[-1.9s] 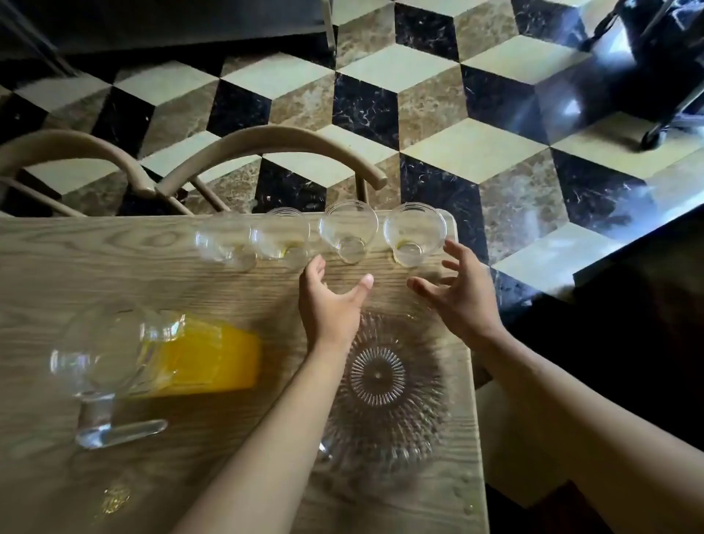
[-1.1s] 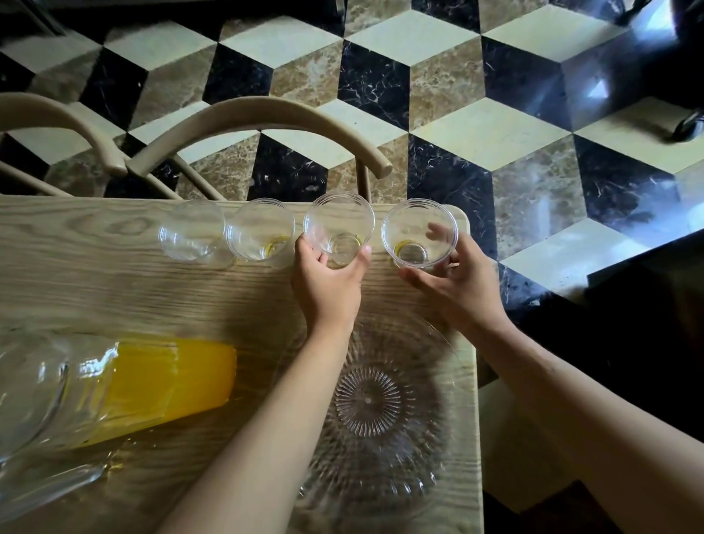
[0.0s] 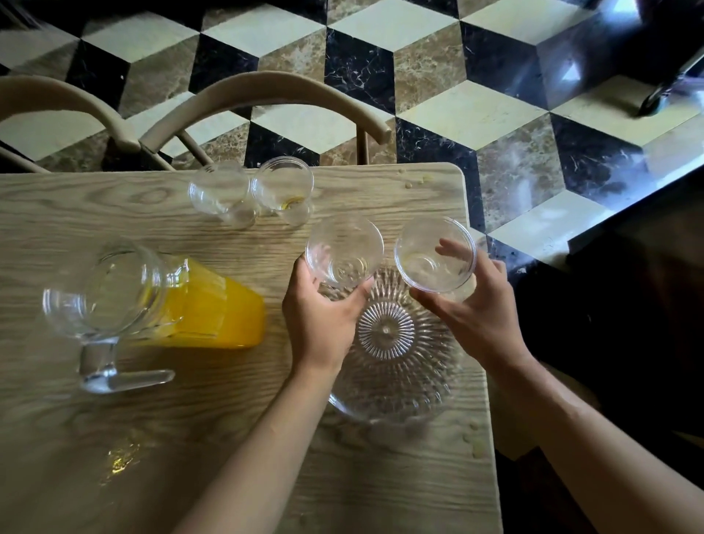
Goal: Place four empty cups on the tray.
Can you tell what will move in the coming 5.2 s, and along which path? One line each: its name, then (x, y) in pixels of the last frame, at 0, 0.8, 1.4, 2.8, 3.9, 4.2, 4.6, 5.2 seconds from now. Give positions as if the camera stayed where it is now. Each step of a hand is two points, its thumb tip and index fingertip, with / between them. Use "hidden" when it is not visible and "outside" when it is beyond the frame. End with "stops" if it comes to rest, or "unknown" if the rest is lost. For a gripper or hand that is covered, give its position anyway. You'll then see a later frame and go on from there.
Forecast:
clear plastic cup: (432, 258) (428, 289) (425, 291) stops
clear plastic cup: (345, 254) (352, 287) (355, 289) stops
clear plastic cup: (285, 190) (285, 190) (285, 190) (285, 190) (285, 190) (285, 190) (287, 191) (273, 169)
clear plastic cup: (222, 195) (222, 195) (222, 195) (222, 195) (222, 195) (222, 195) (225, 194) (206, 173)
left hand: (374, 281)/(330, 251) (376, 317)/(341, 283) (372, 325)/(332, 283) (296, 301)/(151, 207) (212, 242)/(185, 197) (240, 236)/(215, 190) (243, 230)/(219, 193) (225, 210)/(201, 176)
right hand: (412, 295)/(440, 247) (413, 326)/(439, 275) (413, 328)/(442, 274) (392, 326)/(427, 143) (323, 232)/(333, 175) (316, 235)/(319, 179) (312, 235)/(308, 181) (289, 210)/(302, 159)

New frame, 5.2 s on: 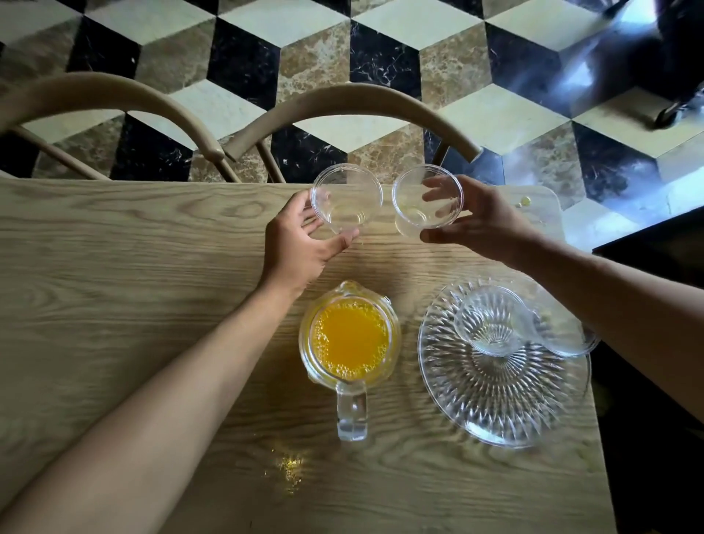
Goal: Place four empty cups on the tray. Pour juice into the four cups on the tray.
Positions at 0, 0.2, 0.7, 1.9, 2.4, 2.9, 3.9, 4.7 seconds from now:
clear plastic cup: (425, 200) (456, 188) (694, 180) (585, 403) (573, 398) (574, 401) (570, 394) (570, 394)
clear plastic cup: (347, 199) (341, 176) (507, 130) (482, 384) (475, 379) (477, 380) (498, 391) (498, 391)
left hand: (355, 234)/(324, 197) (354, 215)/(314, 170) (509, 216)/(444, 105) (497, 419)/(443, 367) (483, 414)/(438, 366) (483, 418)/(435, 367) (458, 513)/(399, 474) (348, 384)/(300, 308)
right hand: (425, 238)/(427, 184) (451, 229)/(453, 169) (628, 254)/(626, 144) (550, 422)/(568, 372) (544, 421)/(561, 371) (548, 427)/(564, 371) (533, 517)/(527, 460) (370, 411)/(355, 393)

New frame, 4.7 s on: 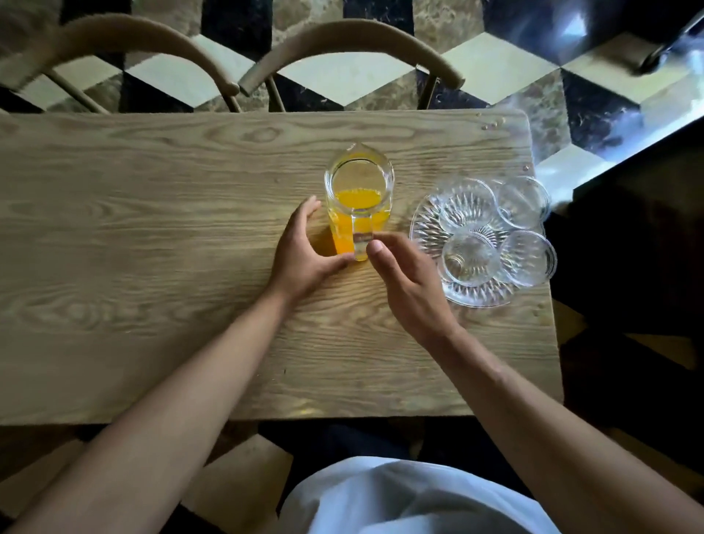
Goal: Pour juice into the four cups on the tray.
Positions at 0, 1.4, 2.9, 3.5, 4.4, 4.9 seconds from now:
glass pitcher of orange juice: (359, 204) (366, 235) (634, 296) (630, 288) (614, 288) (616, 289)
left hand: (356, 260)/(314, 207) (370, 288)/(337, 240) (629, 344)/(574, 298) (639, 324)/(576, 296) (632, 323)/(584, 303) (635, 320)/(591, 308)
right hand: (374, 243)/(362, 243) (401, 262)/(382, 289) (699, 290)/outside (690, 260)/(700, 297) (623, 240)/(627, 273) (610, 235)/(627, 269)

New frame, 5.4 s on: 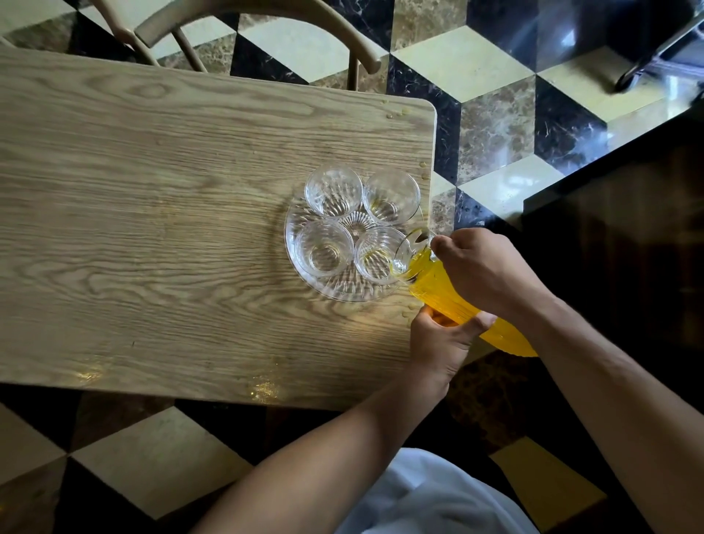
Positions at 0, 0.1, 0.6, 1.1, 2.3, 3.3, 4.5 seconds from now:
glass pitcher of orange juice: (460, 294) (461, 292) (462, 292) (465, 292) (465, 296) (464, 258) (464, 216)
left hand: (491, 321)/(464, 308) (492, 319)/(466, 308) (496, 320)/(474, 308) (499, 320)/(476, 310) (508, 316)/(476, 316) (491, 286)/(455, 278) (499, 237)/(479, 238)
right hand: (439, 239)/(456, 264) (438, 235)/(457, 262) (433, 231)/(450, 264) (437, 231)/(453, 262) (440, 232)/(456, 260) (450, 196)/(474, 232) (437, 151)/(453, 180)

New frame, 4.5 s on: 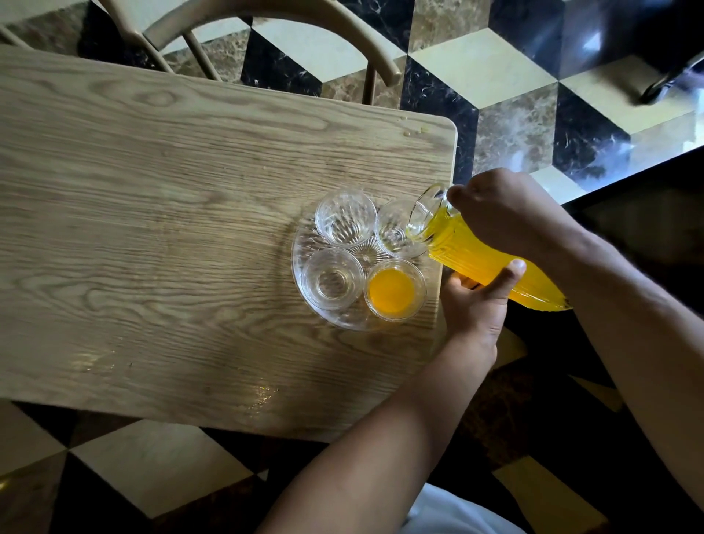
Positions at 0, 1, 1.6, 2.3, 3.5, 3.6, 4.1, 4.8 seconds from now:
glass pitcher of orange juice: (482, 253) (489, 258) (493, 262) (500, 265) (477, 246) (472, 243) (457, 245) (450, 243)
right hand: (456, 185)/(473, 216) (454, 189)/(477, 219) (453, 191)/(476, 215) (458, 189)/(480, 212) (459, 166)/(480, 201) (452, 164)/(475, 197) (415, 167)/(430, 197) (396, 166)/(417, 191)

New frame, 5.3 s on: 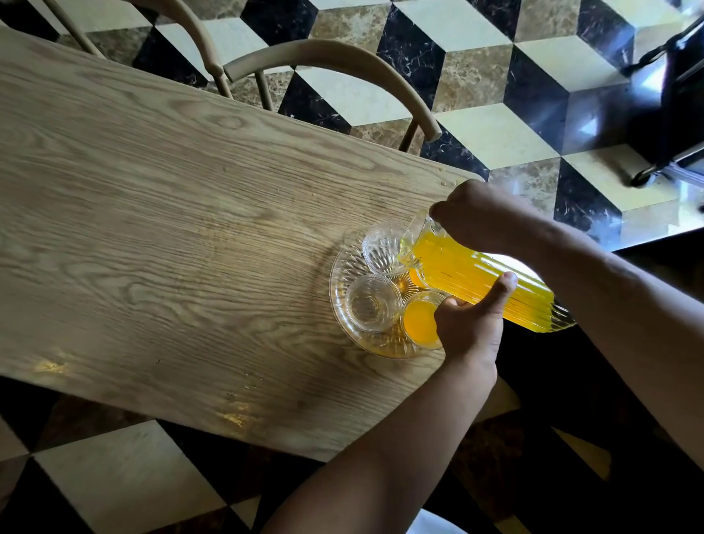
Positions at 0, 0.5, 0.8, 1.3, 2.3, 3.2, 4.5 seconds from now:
glass pitcher of orange juice: (484, 277) (484, 276) (485, 274) (486, 272) (487, 273) (486, 286) (464, 338)
right hand: (438, 205)/(453, 228) (438, 205)/(452, 226) (439, 206)/(447, 223) (440, 198)/(451, 220) (439, 197)/(455, 220) (452, 212)/(468, 237) (422, 273)/(443, 297)

